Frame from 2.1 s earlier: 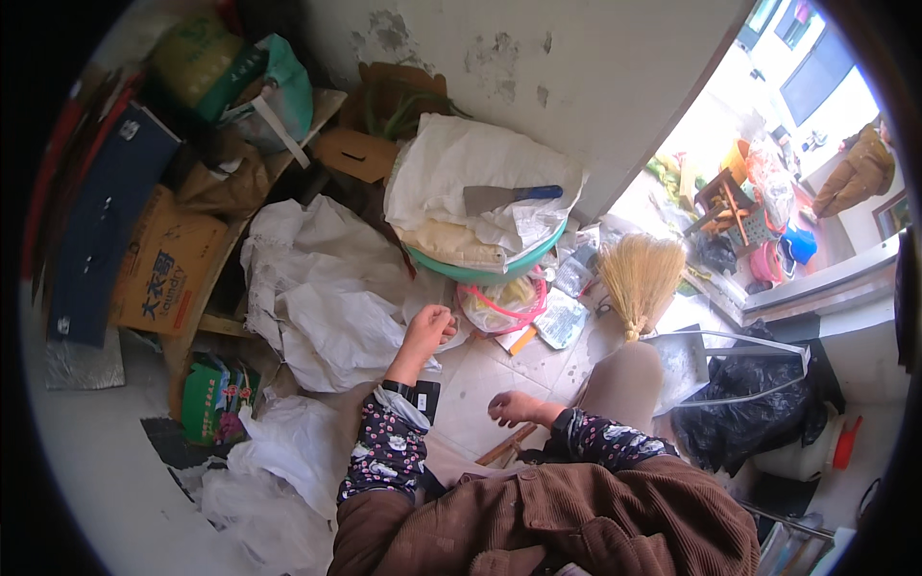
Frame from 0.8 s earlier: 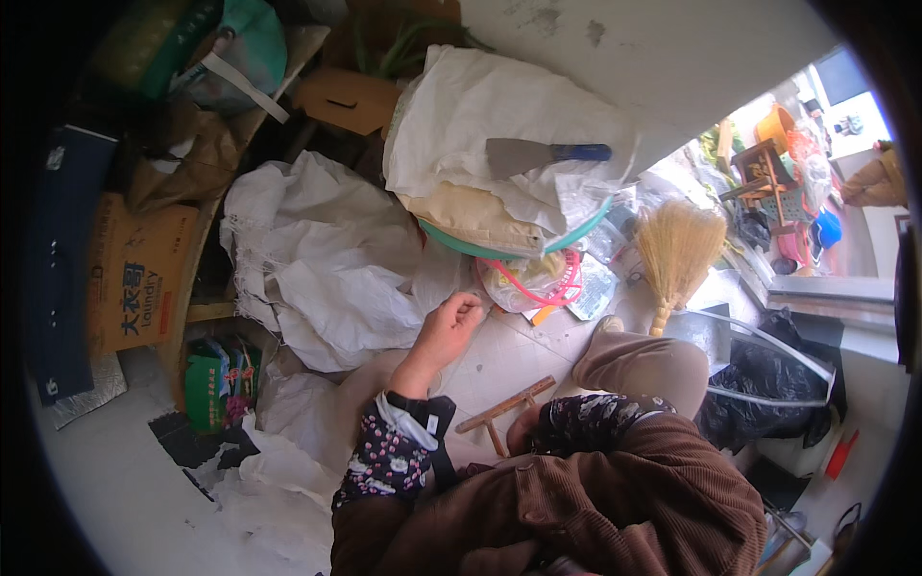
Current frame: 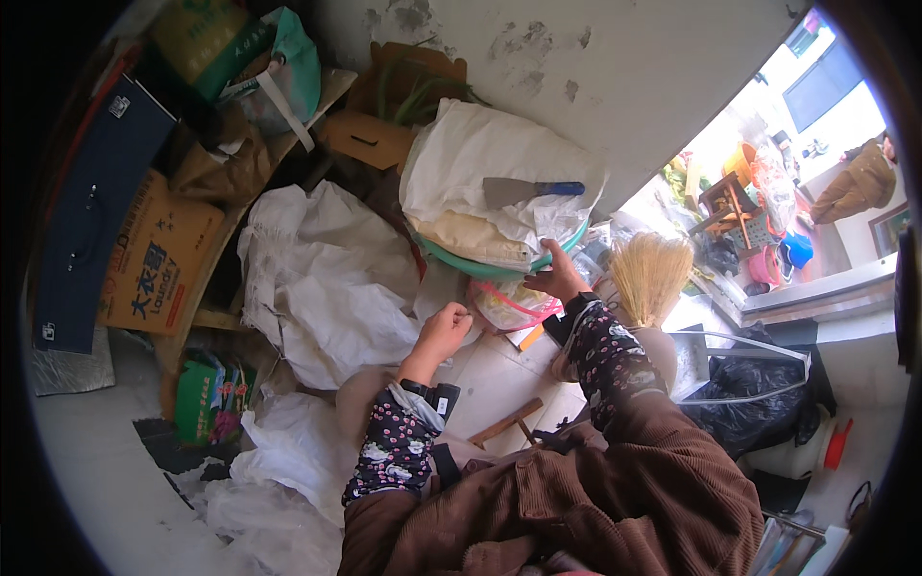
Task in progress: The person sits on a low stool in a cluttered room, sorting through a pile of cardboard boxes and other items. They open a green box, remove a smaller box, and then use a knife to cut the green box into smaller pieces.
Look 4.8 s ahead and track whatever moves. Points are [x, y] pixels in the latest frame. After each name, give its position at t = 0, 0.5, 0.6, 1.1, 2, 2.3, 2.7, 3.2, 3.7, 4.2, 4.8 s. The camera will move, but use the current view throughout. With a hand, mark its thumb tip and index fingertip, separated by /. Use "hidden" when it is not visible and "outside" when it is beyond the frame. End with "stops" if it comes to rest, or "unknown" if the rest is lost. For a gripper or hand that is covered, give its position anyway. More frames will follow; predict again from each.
teal basin with white sack and scraper on top: [498, 190] [503, 192] [504, 192] [562, 233] [797, 494] [762, 506] [704, 516] [684, 504] [687, 495] [690, 481] [690, 481]
left hand: [470, 318]/[464, 313] [480, 322]/[472, 317] [477, 317]/[470, 311] [419, 278]/[420, 275] [447, 294]/[446, 296] [466, 303]/[464, 304] [492, 325]/[489, 328] [504, 363]/[500, 365] [500, 352]/[498, 355] [467, 274]/[470, 280] [469, 247]/[471, 244]
right hand: [543, 243]/[537, 253] [547, 255]/[539, 264] [545, 259]/[540, 263] [602, 308]/[597, 303] [749, 541]/[754, 534] [700, 543]/[701, 538] [649, 526]/[649, 531] [633, 505]/[634, 504] [646, 488]/[634, 487] [718, 284]/[710, 286] [459, 161]/[465, 161]

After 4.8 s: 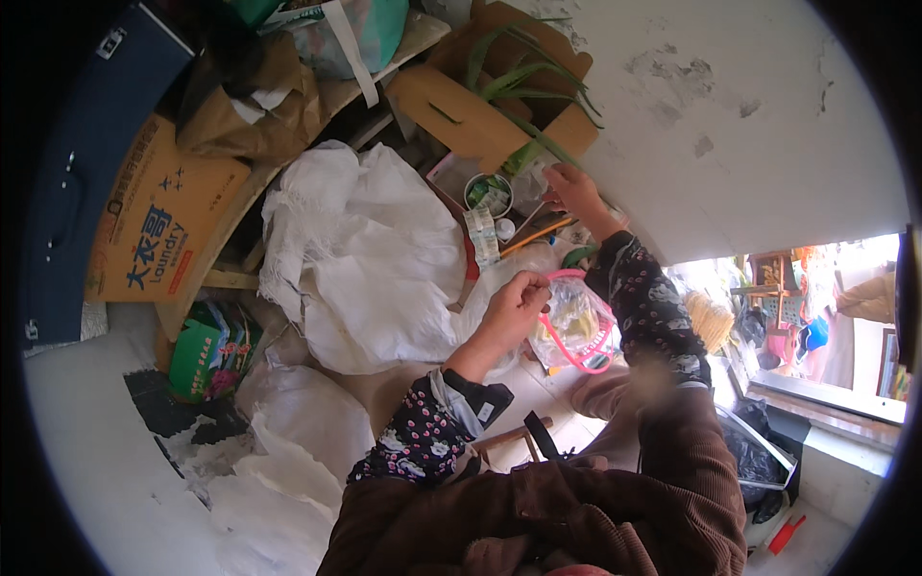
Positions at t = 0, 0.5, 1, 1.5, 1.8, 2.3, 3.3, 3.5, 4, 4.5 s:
green cardboard box with grape print: [497, 98] [494, 99] [524, 127] [610, 334] [614, 360] [608, 348] [603, 328] [600, 325] stops
aloe plant: [511, 84] [511, 84] [511, 84] [511, 84] [511, 84] [578, 263] [820, 329] [827, 370] [802, 414] [791, 430]
left hand: [545, 292]/[546, 287] [532, 262]/[533, 258] [479, 235]/[489, 234] [510, 336]/[507, 314] [511, 377]/[505, 354] [515, 378]/[509, 352] [507, 360]/[503, 336] [504, 356]/[500, 332] stops
right hand: [548, 172]/[551, 170] [522, 138]/[514, 137] [573, 163]/[569, 155] [636, 398]/[631, 385] [628, 419]/[628, 422] [609, 339]/[607, 316] [831, 403]/[818, 395] [823, 420]/[810, 417] [799, 427]/[788, 424] [786, 435]/[778, 437]

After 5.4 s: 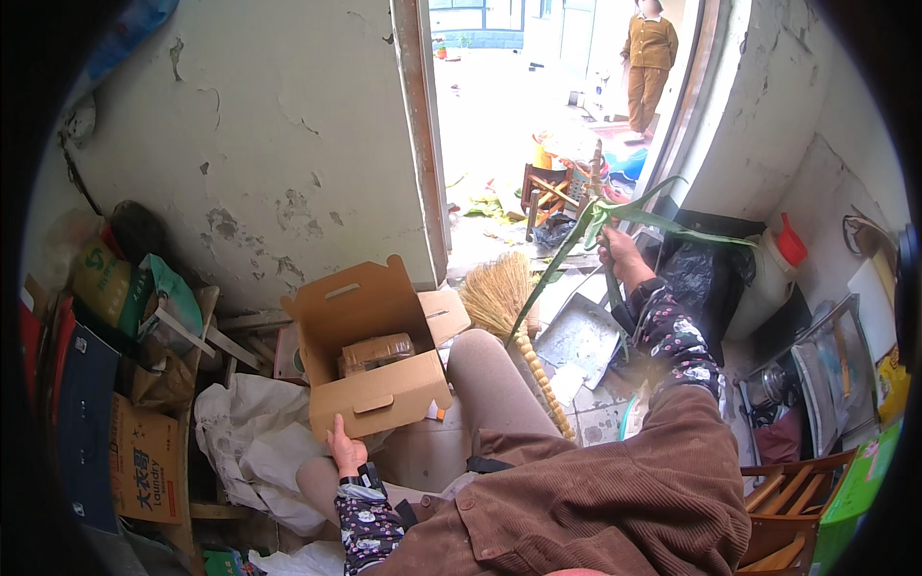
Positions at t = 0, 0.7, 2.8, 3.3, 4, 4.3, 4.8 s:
aloe plant: [602, 213] [601, 216] [503, 248] stops
right hand: [603, 224]/[600, 232] [603, 226]/[598, 234] [423, 444]/[418, 449] [427, 448]/[425, 450] stops

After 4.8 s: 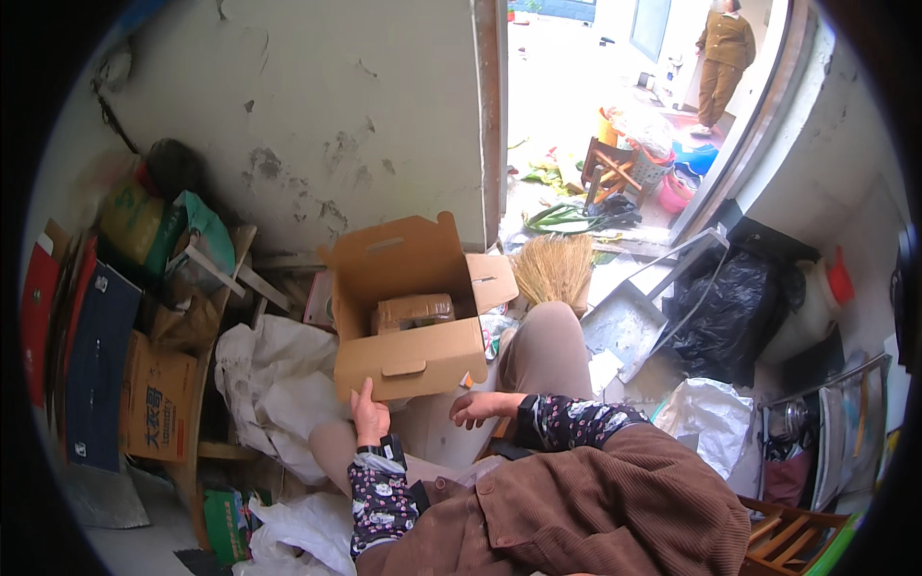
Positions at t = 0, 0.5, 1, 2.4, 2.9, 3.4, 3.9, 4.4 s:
small taped brown cardboard box: [413, 312] [413, 312] [413, 312] [413, 312] [406, 318] [395, 302] [350, 323] [355, 398]
left hand: [368, 380]/[363, 370] [370, 379]/[365, 369] [379, 381]/[376, 371] [382, 323]/[370, 308] [391, 336]/[379, 310] [367, 316]/[360, 294] [302, 343]/[294, 320] [309, 417]/[294, 393]
right hand: [455, 420]/[451, 419] [467, 357]/[426, 380] [542, 276]/[493, 273] [473, 362]/[463, 328] [472, 363]/[460, 330] [471, 365]/[456, 335] [469, 358]/[456, 333] [470, 350]/[459, 325]

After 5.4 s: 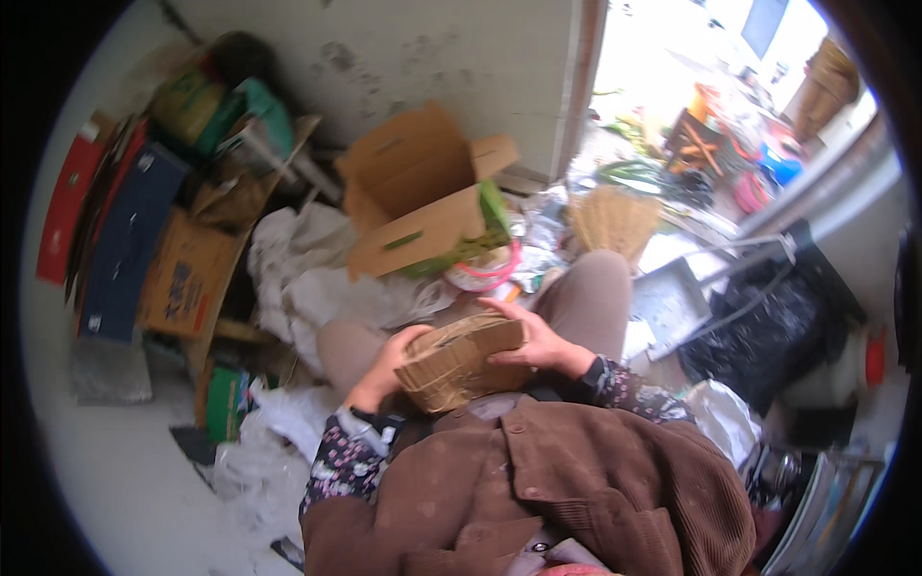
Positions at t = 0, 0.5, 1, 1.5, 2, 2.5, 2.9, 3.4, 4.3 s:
green cardboard box with grape print: [425, 199] [425, 199] [425, 199] [425, 199] [425, 199] [427, 198] [446, 235] [442, 232] [474, 206]
small taped brown cardboard box: [461, 363] [461, 350] [464, 344] [694, 236] [661, 327] [663, 302] stops
red and white checked cloth: [459, 221] [459, 221] [459, 221] [459, 221] [459, 221] [459, 221] [459, 221] [459, 221] [420, 231]
left hand: [428, 352]/[429, 330] [424, 362]/[426, 343] [417, 349]/[410, 321] [417, 287]/[422, 279] [400, 261]/[400, 256] [450, 242]/[432, 206] [491, 296]/[482, 241] [475, 292]/[474, 247] [510, 277]/[520, 261]
right hand: [494, 363]/[483, 302] [488, 347]/[484, 302] [495, 343]/[485, 303] [694, 289]/[699, 271] [661, 337]/[671, 343] [646, 357]/[656, 354] [642, 348]/[648, 343] [640, 321]/[641, 315] [445, 262]/[420, 245]

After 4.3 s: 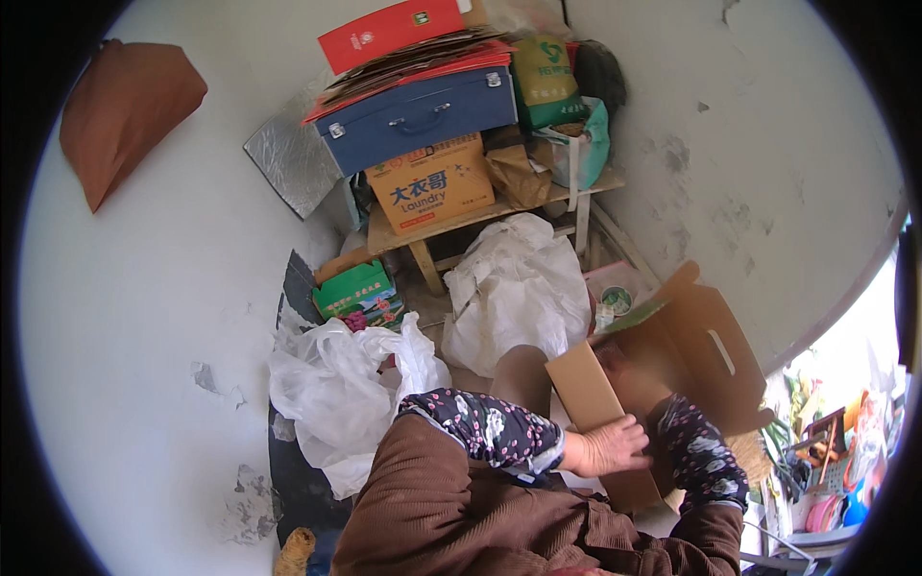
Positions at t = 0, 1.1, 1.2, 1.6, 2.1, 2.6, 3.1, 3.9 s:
green cardboard box with grape print: [663, 389] [654, 367] [653, 347] [631, 329] [637, 327] [635, 325] [622, 328] [646, 367]
red and white checked cloth: [612, 360] [783, 487] [765, 527] outside outside outside outside outside
left hand: [627, 463]/[645, 460] [633, 444]/[670, 407] [640, 440]/[671, 401] [622, 382]/[654, 334] [621, 377]/[651, 327] [630, 381]/[652, 328] [620, 336]/[614, 283] [584, 315]/[602, 326]
right hand: [603, 397]/[600, 366] [801, 494]/[812, 481] [780, 533]/[787, 523] outside outside outside [707, 567]/[720, 558] [680, 467]/[693, 448]

